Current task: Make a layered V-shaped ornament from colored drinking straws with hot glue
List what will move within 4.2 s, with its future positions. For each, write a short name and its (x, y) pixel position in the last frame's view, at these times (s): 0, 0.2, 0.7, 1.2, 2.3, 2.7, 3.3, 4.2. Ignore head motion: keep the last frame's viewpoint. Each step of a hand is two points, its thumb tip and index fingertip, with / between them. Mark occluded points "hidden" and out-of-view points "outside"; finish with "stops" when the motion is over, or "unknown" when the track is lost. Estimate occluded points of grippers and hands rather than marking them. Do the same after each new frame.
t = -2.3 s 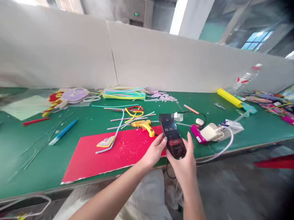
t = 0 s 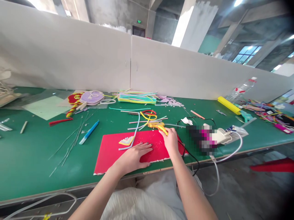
left hand: (148, 165)/(154, 149) (149, 166)/(154, 149) (149, 167)/(154, 149) (123, 131)/(125, 132) (125, 140)/(124, 140) (130, 137)/(128, 137) (131, 137)/(129, 138) (123, 136)/(125, 138)
right hand: (161, 130)/(163, 129) (164, 128)/(166, 127) (165, 127)/(167, 125) (157, 130)/(159, 129) (136, 140)/(137, 138) (133, 134)/(132, 136) (135, 133)/(134, 134) (133, 145)/(130, 147)

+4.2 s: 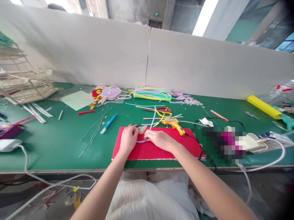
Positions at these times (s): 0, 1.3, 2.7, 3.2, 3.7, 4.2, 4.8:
layered pastel V-shaped ornament with a long blue stem: (142, 131) (142, 131) (141, 128) (140, 126) (144, 128) (142, 128) (125, 116)
left hand: (137, 130)/(139, 132) (137, 130)/(139, 133) (137, 128)/(136, 133) (137, 126)/(135, 131) (140, 128)/(139, 132) (143, 131)/(142, 132) (126, 118)/(123, 118)
right hand: (147, 139)/(144, 141) (145, 136)/(143, 139) (144, 131)/(145, 132) (142, 129)/(143, 129) (147, 124)/(146, 126) (145, 125)/(145, 127) (172, 120)/(172, 120)

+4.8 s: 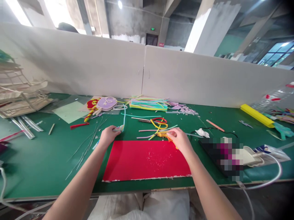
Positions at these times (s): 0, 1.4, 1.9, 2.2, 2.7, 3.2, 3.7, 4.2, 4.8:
yellow hot glue gun: (167, 135) (176, 117) (179, 118) (180, 120) (177, 120) stops
layered pastel V-shaped ornament with a long blue stem: (119, 129) (111, 131) stops
yellow fuzzy stick: (155, 134) (155, 134) (155, 134) (155, 134) (155, 134) (155, 134) (154, 130) (152, 125) (145, 125)
lavender fuzzy stick: (145, 137) (145, 137) (141, 137) (155, 135) (155, 132) (150, 130) stops
looped red and yellow fuzzy sticks: (159, 123) (159, 123) (159, 123) (159, 123) (159, 123) (158, 123) (158, 122) (157, 113) (154, 114)
left hand: (120, 131)/(118, 131) (145, 129)/(145, 125) (156, 143)/(156, 135) (153, 144)/(157, 138) (151, 139)/(154, 135) (149, 131)/(149, 130) (145, 128)/(146, 132) (138, 124)/(139, 127) (130, 120)/(131, 119)
right hand: (168, 134)/(168, 133) (177, 118)/(180, 119) (182, 120)/(184, 121) (184, 122)/(187, 123) (177, 120)/(180, 120) (163, 126)/(162, 127) (162, 128)/(162, 128) (161, 114)/(161, 115) (156, 118)/(156, 118)

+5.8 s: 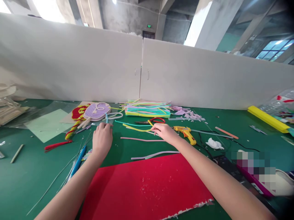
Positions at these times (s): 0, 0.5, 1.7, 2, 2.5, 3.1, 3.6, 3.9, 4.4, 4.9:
light blue fuzzy stick: hidden hidden hidden hidden (160, 103) (154, 105) (160, 113) (155, 124) (153, 137) (150, 144)
yellow fuzzy stick: (140, 130) (150, 146) (155, 149) (155, 149) (155, 149) (155, 149) (155, 149) (157, 139) (139, 135) (139, 135)
lavender fuzzy stick: (153, 155) (153, 155) (153, 155) (153, 155) (153, 155) (153, 155) (161, 152) (149, 142) (149, 136) (149, 136)
mint green fuzzy stick: (170, 152) (170, 152) (170, 152) (170, 152) (170, 152) (170, 152) (173, 152) (165, 142) (156, 141) (159, 151)
left hand: (110, 129)/(112, 126) (138, 142)/(139, 142) (143, 130)/(146, 127) (141, 130)/(144, 128) (141, 129)/(143, 128) (141, 130)/(144, 128) (160, 153)/(160, 151) (151, 141)/(151, 143) (144, 138)/(143, 135) (133, 141)/(132, 141)
right hand: (153, 130)/(151, 132) (164, 143)/(162, 146) (155, 111)/(153, 111) (153, 107)/(153, 105) (158, 104)/(157, 104) (167, 106)/(166, 106) (174, 114)/(176, 116) (177, 130)/(177, 131) (173, 143)/(175, 144) (171, 152)/(171, 149)

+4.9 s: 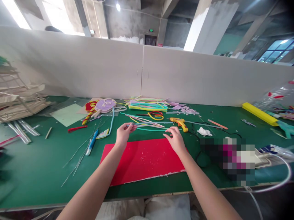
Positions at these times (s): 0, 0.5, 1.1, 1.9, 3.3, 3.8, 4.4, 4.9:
light blue fuzzy stick: (148, 126) (163, 132) (174, 132) (173, 132) (177, 133) (174, 133) (167, 127) (169, 126)
left hand: (134, 123)/(133, 124) (140, 131)/(139, 132) (147, 138)/(144, 138) (146, 141)/(146, 140) (146, 140)/(147, 140) (146, 141)/(145, 141) (147, 144)/(148, 146) (150, 146)/(151, 145)
right hand: (164, 134)/(165, 133) (164, 140)/(163, 141) (158, 133)/(156, 136) (153, 137)/(153, 138) (154, 137)/(154, 138) (153, 138)/(153, 139) (154, 137)/(154, 139) (155, 136)/(155, 139)

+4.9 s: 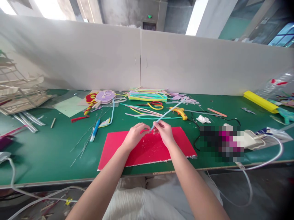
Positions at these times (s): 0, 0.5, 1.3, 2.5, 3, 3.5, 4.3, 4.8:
light blue fuzzy stick: (167, 112) (166, 111) (168, 115) (166, 112) (161, 110) (178, 117) (173, 117) (165, 114)
left hand: (149, 131)/(150, 130) (150, 132)/(151, 133) (149, 129)/(148, 129) (149, 131)/(150, 132) (152, 134)/(152, 138) (150, 128)/(149, 129) (145, 123)/(147, 124) (150, 131)/(150, 132)

